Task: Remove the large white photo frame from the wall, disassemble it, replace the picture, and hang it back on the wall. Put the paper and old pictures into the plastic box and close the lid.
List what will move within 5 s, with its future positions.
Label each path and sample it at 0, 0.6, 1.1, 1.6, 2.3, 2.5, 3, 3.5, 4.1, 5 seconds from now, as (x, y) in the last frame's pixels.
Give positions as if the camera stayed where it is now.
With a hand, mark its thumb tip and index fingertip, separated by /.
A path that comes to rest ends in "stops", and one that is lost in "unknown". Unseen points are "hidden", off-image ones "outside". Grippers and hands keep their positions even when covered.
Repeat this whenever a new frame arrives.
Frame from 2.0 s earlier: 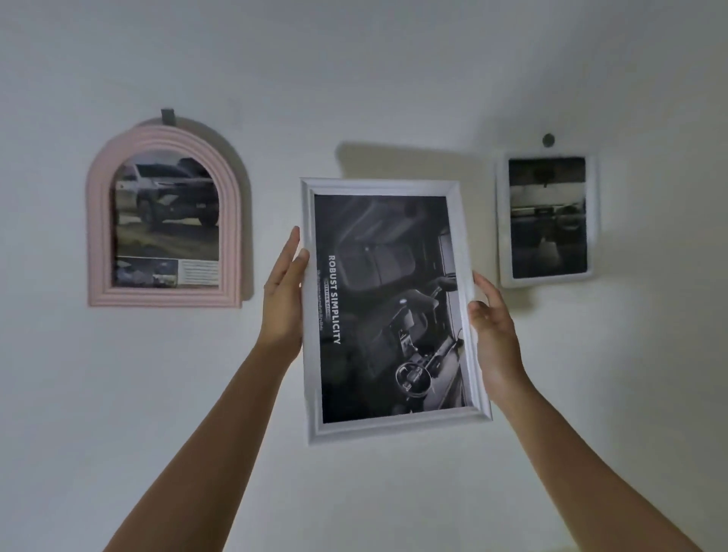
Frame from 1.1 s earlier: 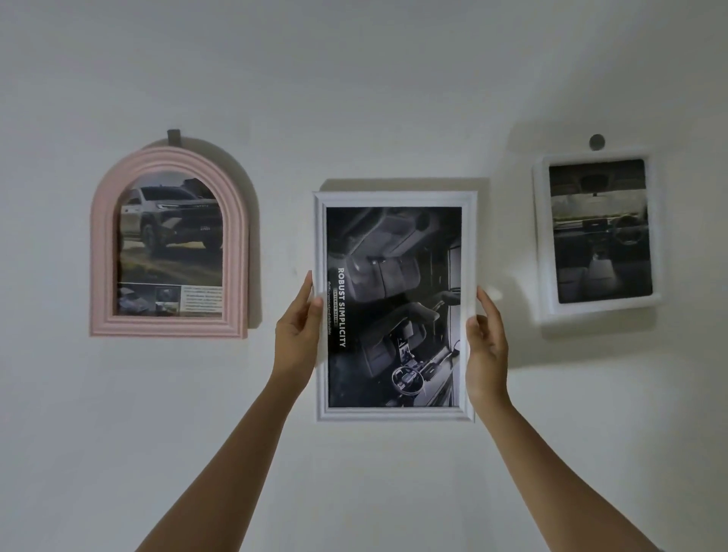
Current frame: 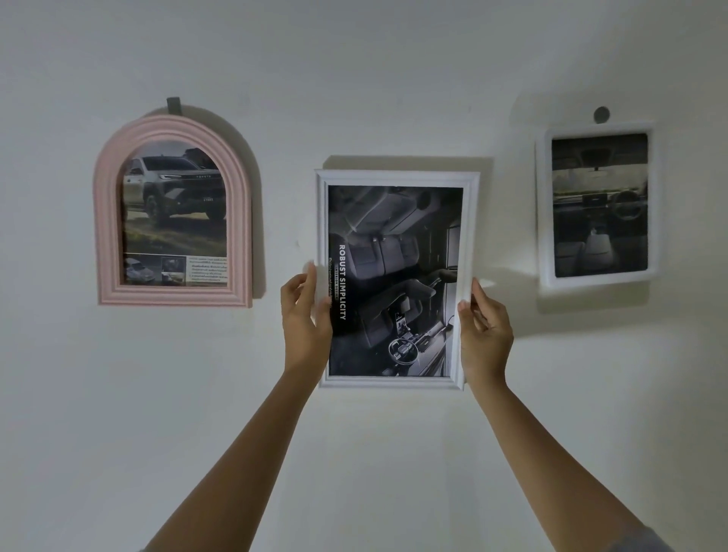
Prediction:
large white photo frame: (395, 280) (394, 280) (393, 280) (358, 353) (358, 353) (358, 353) (358, 353) (358, 353) (358, 353) hidden
left hand: (327, 294)/(312, 263) (332, 307)/(317, 275) (330, 308)/(315, 278) (359, 342)/(345, 308) outside outside outside outside outside outside
right hand: (461, 305)/(474, 282) (465, 311)/(471, 291) (464, 314)/(469, 293) (505, 351)/(504, 328) outside outside outside outside outside outside

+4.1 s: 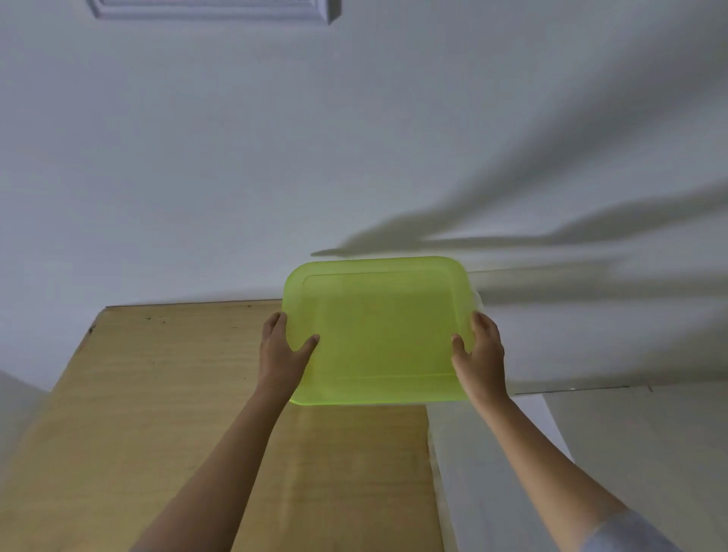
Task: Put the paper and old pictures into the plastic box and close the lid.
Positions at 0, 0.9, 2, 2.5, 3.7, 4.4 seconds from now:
green plastic lid: (380, 331) (130, 448) (165, 428) stops
white sheet of paper: (489, 481) (489, 481) (502, 521) (533, 543) (406, 341) (399, 354)
left hand: (317, 335)/(284, 312) (60, 477)/(27, 460) (500, 527)/(452, 457) (510, 492)/(472, 438) (336, 312)/(317, 296) (383, 349)/(363, 322)
right hand: (459, 337)/(474, 315) (221, 421)/(242, 390) (579, 525)/(587, 505) (643, 536)/(621, 505) (474, 304)/(473, 284) (420, 342)/(427, 315)

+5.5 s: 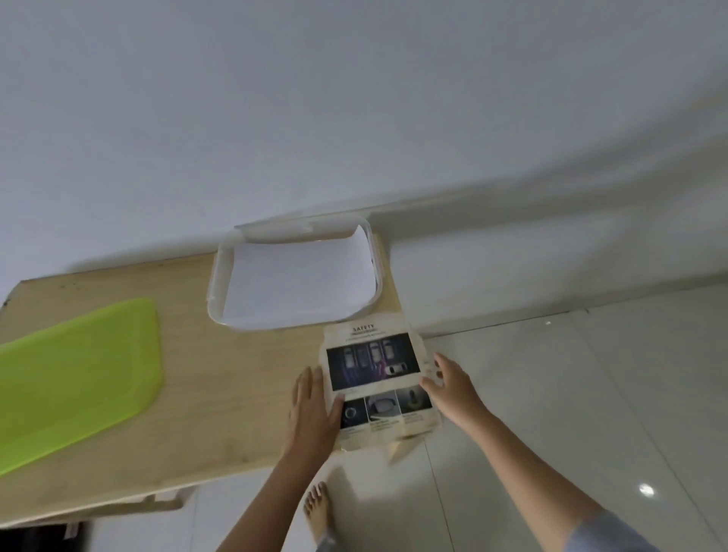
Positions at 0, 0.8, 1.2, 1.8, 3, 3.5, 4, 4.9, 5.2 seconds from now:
green plastic lid: (71, 381) (71, 381) (71, 381) (71, 381) (71, 381) (71, 381) (71, 381) (38, 399) (83, 331)
old printed car pictures: (378, 379) (416, 370) (343, 287) (296, 269) (302, 281) stops
left hand: (337, 386)/(313, 360) (381, 374)/(357, 355) (293, 278)/(269, 255) (251, 269)/(236, 258) (277, 294)/(255, 286) (276, 291)/(253, 282) (104, 287)/(86, 280) outside (12, 342)/outside
right hand: (418, 374)/(427, 351) (474, 380)/(469, 352) (396, 271)/(388, 246) (335, 239)/(344, 225) (328, 268)/(340, 245) (324, 267)/(339, 245) (183, 267)/(197, 241) (82, 371)/(129, 333) (127, 308)/(172, 274)

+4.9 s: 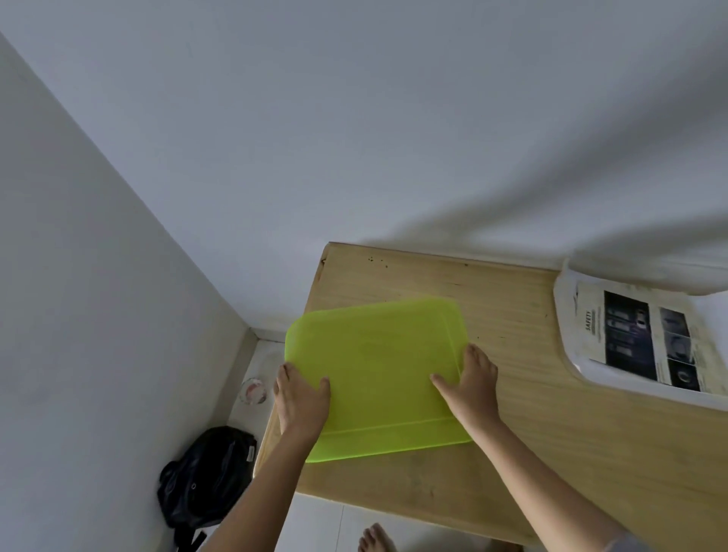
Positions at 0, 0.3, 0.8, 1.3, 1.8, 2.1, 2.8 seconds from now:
green plastic lid: (379, 379) (455, 333) (677, 341) (670, 334) (668, 337) (669, 335) (674, 336)
left hand: (324, 376)/(290, 363) (398, 325)/(358, 307) (627, 329)/(572, 294) (633, 328)/(567, 286) (627, 330)/(568, 287) (635, 326)/(570, 283) (638, 319)/(566, 282)
right hand: (433, 369)/(471, 341) (525, 329)/(566, 302) outside outside outside outside outside

